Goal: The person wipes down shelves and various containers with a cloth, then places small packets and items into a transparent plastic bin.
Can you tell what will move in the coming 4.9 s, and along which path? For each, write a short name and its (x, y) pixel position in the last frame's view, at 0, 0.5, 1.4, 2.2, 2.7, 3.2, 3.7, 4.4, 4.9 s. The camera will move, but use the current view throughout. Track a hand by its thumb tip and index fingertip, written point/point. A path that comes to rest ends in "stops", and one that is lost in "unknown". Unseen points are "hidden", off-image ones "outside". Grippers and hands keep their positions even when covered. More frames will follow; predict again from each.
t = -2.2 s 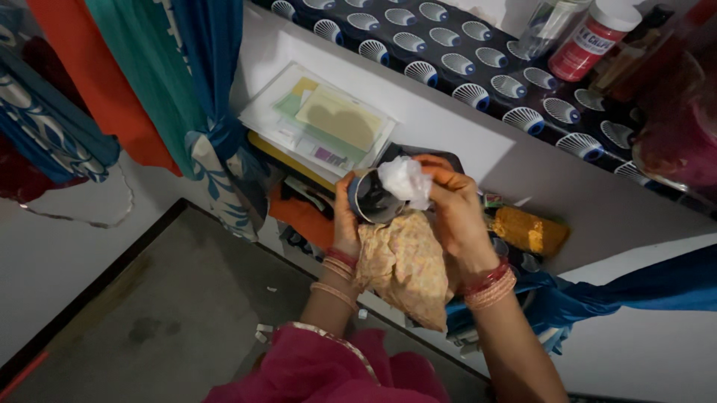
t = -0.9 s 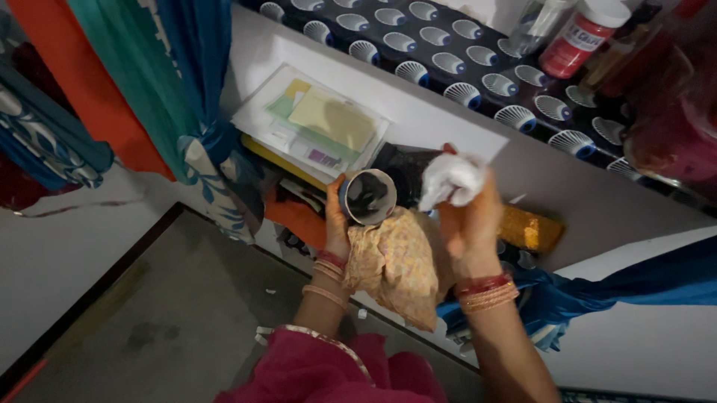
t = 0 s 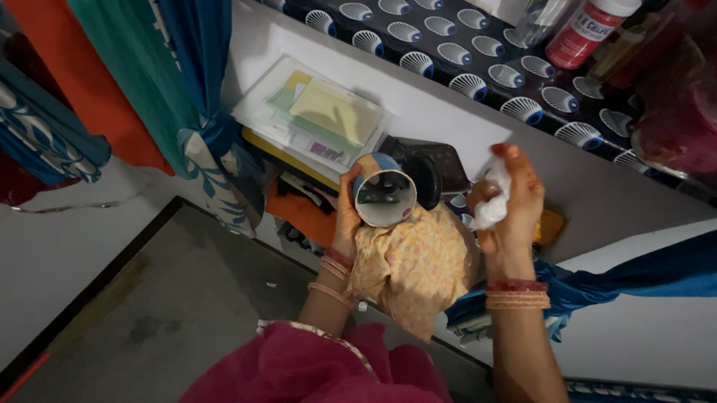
yellow floral cloth: (412, 265) (401, 269) (406, 270) (398, 272) (398, 275) (398, 278) (402, 274) stops
thin white plastic bag: (492, 197) (484, 210) (462, 201) (470, 195) (446, 189) (440, 203) (443, 185) (434, 184) (428, 185)
right hand: (524, 154)/(509, 154) (546, 167)/(484, 186) (451, 205)/(479, 191) (467, 195)/(464, 183) (458, 206)/(464, 182) (434, 225)/(463, 172) (446, 193)/(462, 167) (430, 197)/(434, 180) (443, 200)/(444, 189)

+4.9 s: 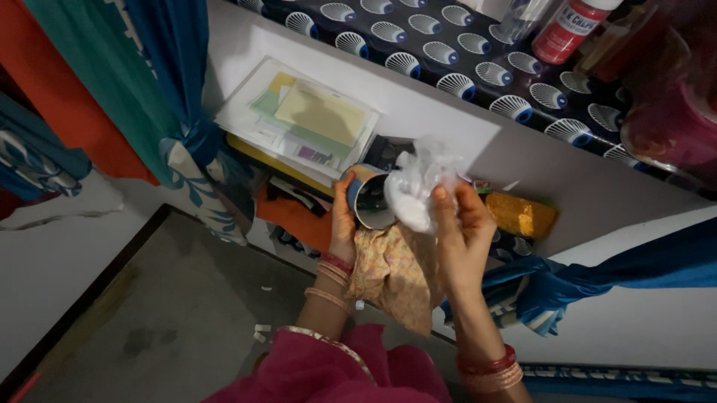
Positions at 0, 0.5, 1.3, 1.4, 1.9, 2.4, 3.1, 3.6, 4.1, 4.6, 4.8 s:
thin white plastic bag: (419, 186) (419, 181) (437, 174) (438, 174) (452, 177) (462, 173) (461, 173) (460, 173) (464, 173) (474, 175) (477, 175)
left hand: (344, 174)/(356, 171) (347, 174)/(360, 169) (350, 174)/(371, 173) stops
right hand: (436, 200)/(436, 189) (424, 203)/(428, 182) (402, 233)/(458, 158) (409, 229)/(460, 159) (417, 221)/(477, 156) (417, 230)/(492, 153) (417, 228)/(491, 151) (417, 225)/(487, 152) (443, 205)/(487, 156) (417, 233)/(511, 154) (415, 237)/(520, 156)

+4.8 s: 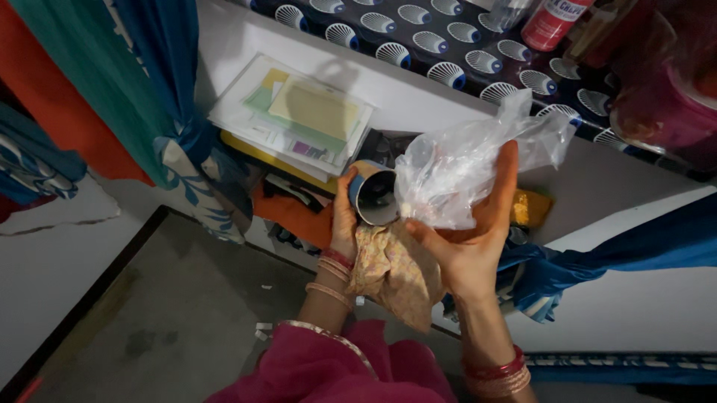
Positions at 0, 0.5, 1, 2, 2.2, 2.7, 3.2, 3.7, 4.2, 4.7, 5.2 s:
blue and tan cylindrical container: (373, 194) (371, 195) (370, 195) (379, 191) (382, 192) (388, 195) (386, 193) stops
round black lid: hidden hidden hidden (421, 179) (427, 182) (434, 194) (428, 184) (432, 175) stops
yellow floral cloth: (397, 271) (395, 273) (393, 274) (410, 264) (410, 266) (407, 274) (411, 267) (401, 275) (402, 266) (402, 266) (400, 272)
thin white plastic bag: (465, 163) (470, 166) (469, 167) (521, 154) (511, 164) (413, 153) (413, 153) hidden hidden hidden hidden
left hand: (349, 170)/(368, 169) (350, 172)/(368, 169) (349, 172)/(369, 171) (348, 168)/(362, 163) (350, 172)/(364, 166) (361, 174)/(381, 171) (356, 168)/(370, 166) (361, 166)/(377, 169) (358, 157)/(378, 161) (356, 160)/(375, 166) (346, 170)/(373, 162)
right hand: (408, 228)/(509, 144) (406, 236)/(518, 155) (402, 239)/(516, 155) (496, 183)/(536, 155) (494, 175)/(524, 159) (440, 195)/(435, 174) (468, 183)/(477, 158) (400, 196)/(406, 184) (422, 186)/(418, 179) (433, 180)/(423, 180) (398, 200)/(403, 191)

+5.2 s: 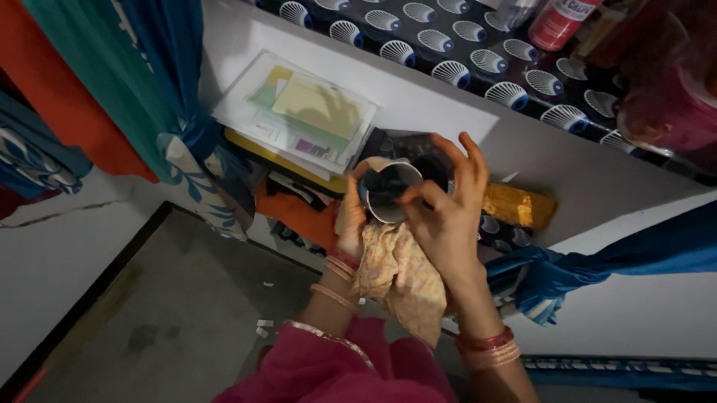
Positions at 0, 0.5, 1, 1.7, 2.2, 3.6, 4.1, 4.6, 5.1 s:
green and silver sachet: hidden hidden (408, 193) (401, 195) (399, 195) (424, 180) (401, 192) (389, 199) (408, 183)
left hand: (348, 171)/(376, 164) (368, 171)/(390, 179) (355, 168)/(374, 169) (347, 173)/(367, 162) (346, 173)/(367, 162) (347, 169)/(364, 159) (346, 170)/(365, 159) (352, 167)/(367, 160) (356, 161)/(378, 161)
right hand: (402, 204)/(406, 195) (392, 213)/(392, 207) (417, 194)/(416, 192) (415, 194)/(411, 187) (413, 195)/(409, 187) (433, 203)/(441, 186) (413, 196)/(423, 181) (410, 210)/(407, 202) (418, 199)/(424, 174)

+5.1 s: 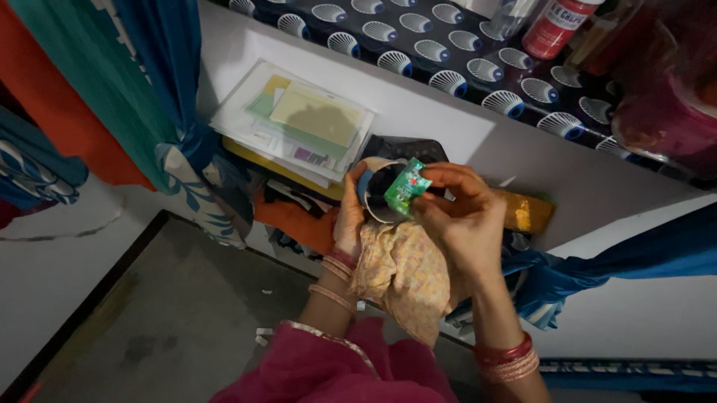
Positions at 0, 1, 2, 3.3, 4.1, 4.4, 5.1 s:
blue and tan cylindrical container: (382, 190) (384, 188) (382, 199) (379, 192) (373, 192) (365, 189) (363, 192)
round black lid: hidden hidden (422, 192) (425, 177) (413, 187) (402, 187) hidden
yellow floral cloth: (403, 274) (402, 275) (403, 275) (401, 270) (408, 270) (398, 263) (387, 280)
thin white plastic bag: hidden hidden hidden (394, 156) (421, 165) (432, 144) hidden
left hand: (354, 166)/(376, 165) (355, 175)/(365, 162) (350, 176)/(361, 173) (344, 181)/(358, 172) (339, 174)/(349, 168) (332, 174)/(344, 173) (342, 176)/(355, 173)
right hand: (417, 203)/(422, 178) (421, 211)/(417, 186) (431, 194)/(438, 184) (447, 179)/(452, 184) (412, 183)/(403, 167) (461, 151)/(460, 127) (382, 210)/(370, 192)

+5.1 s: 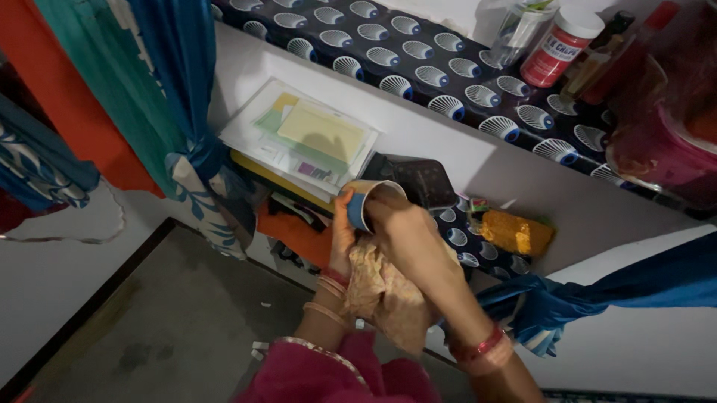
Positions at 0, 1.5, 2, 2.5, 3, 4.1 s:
blue and tan cylindrical container: (367, 205) (399, 195) (402, 198) (410, 36) (375, 8) outside
round black lid: hidden (421, 181) (423, 99) (425, 10) outside outside
yellow floral cloth: (388, 293) (394, 267) (394, 278) (322, 146) (276, 87) (374, 79)
left hand: (347, 189)/(360, 187) (380, 171)/(416, 180) (383, 168)/(411, 164) (369, 79)/(343, 58) (362, 53)/(339, 52) (480, 74)/(468, 68)
right hand: (383, 222)/(372, 204) (399, 197)/(413, 153) (392, 226)/(399, 166) (394, 67)/outside (365, 21)/outside outside

